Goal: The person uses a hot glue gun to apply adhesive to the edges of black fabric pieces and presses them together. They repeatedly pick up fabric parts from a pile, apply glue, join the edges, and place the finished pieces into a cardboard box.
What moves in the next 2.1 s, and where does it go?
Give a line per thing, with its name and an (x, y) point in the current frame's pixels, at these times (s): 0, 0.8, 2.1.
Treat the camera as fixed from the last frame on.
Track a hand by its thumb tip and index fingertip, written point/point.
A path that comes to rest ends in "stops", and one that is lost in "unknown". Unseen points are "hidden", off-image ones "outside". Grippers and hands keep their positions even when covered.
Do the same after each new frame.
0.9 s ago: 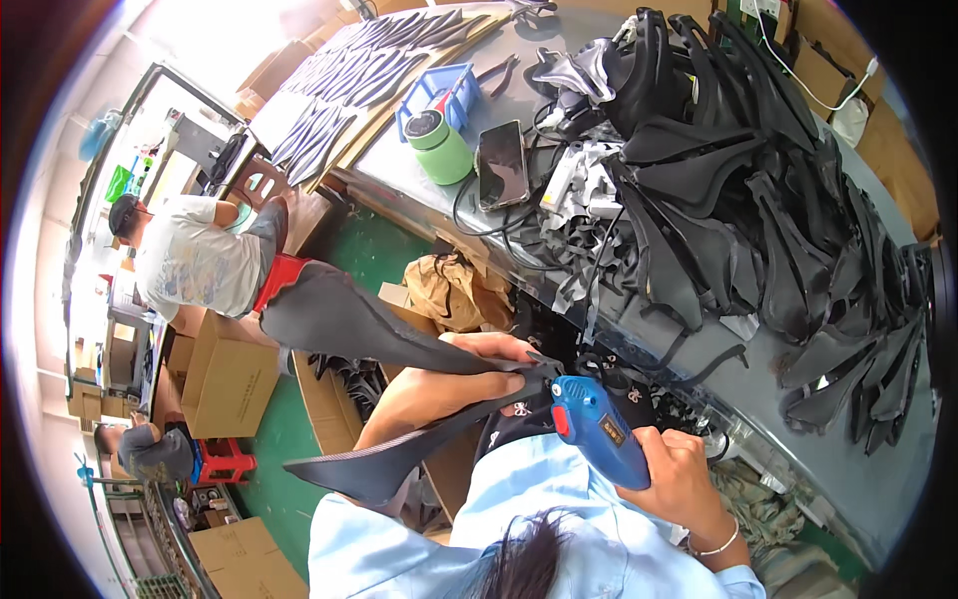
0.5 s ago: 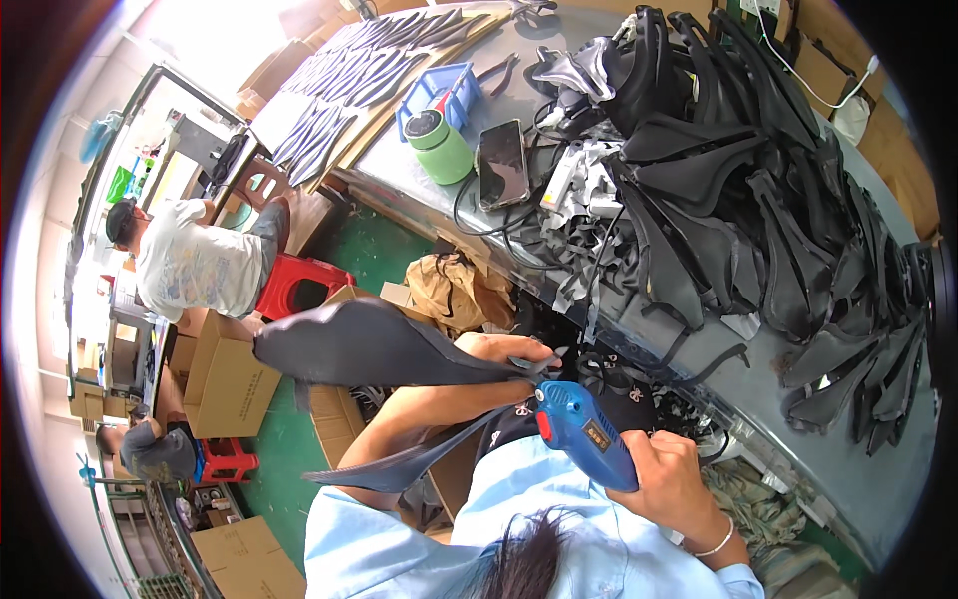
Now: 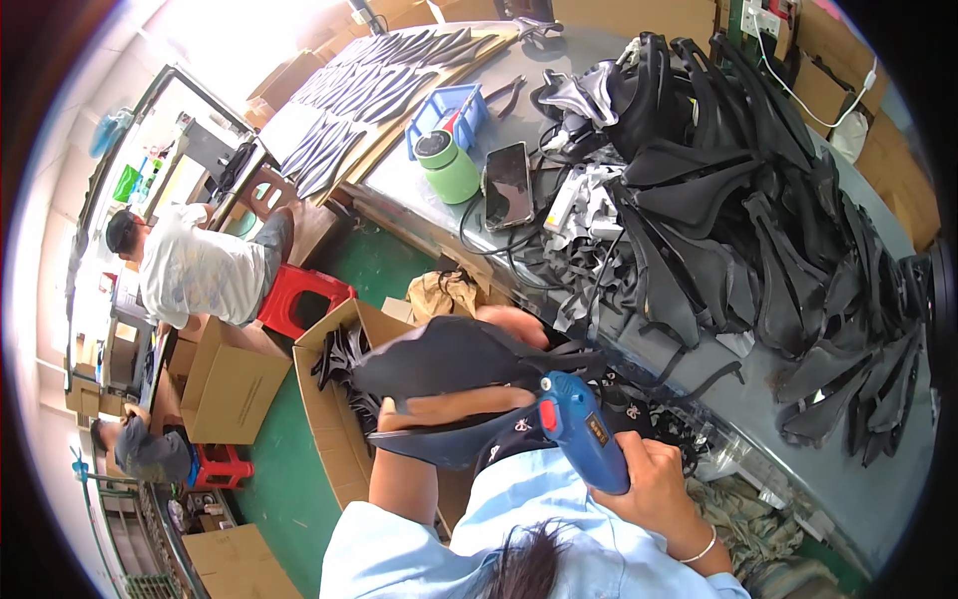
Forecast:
blue handheld power tool: (581, 430) (585, 429) (622, 395)
black two-winged fabric piece: (467, 356) (484, 380) (566, 433)
left hand: (525, 379)/(532, 333) (509, 378)/(481, 333) (573, 458)/(608, 413)
right hand: (596, 483)/(613, 446) (590, 485)/(613, 448) (596, 461)/(633, 416)

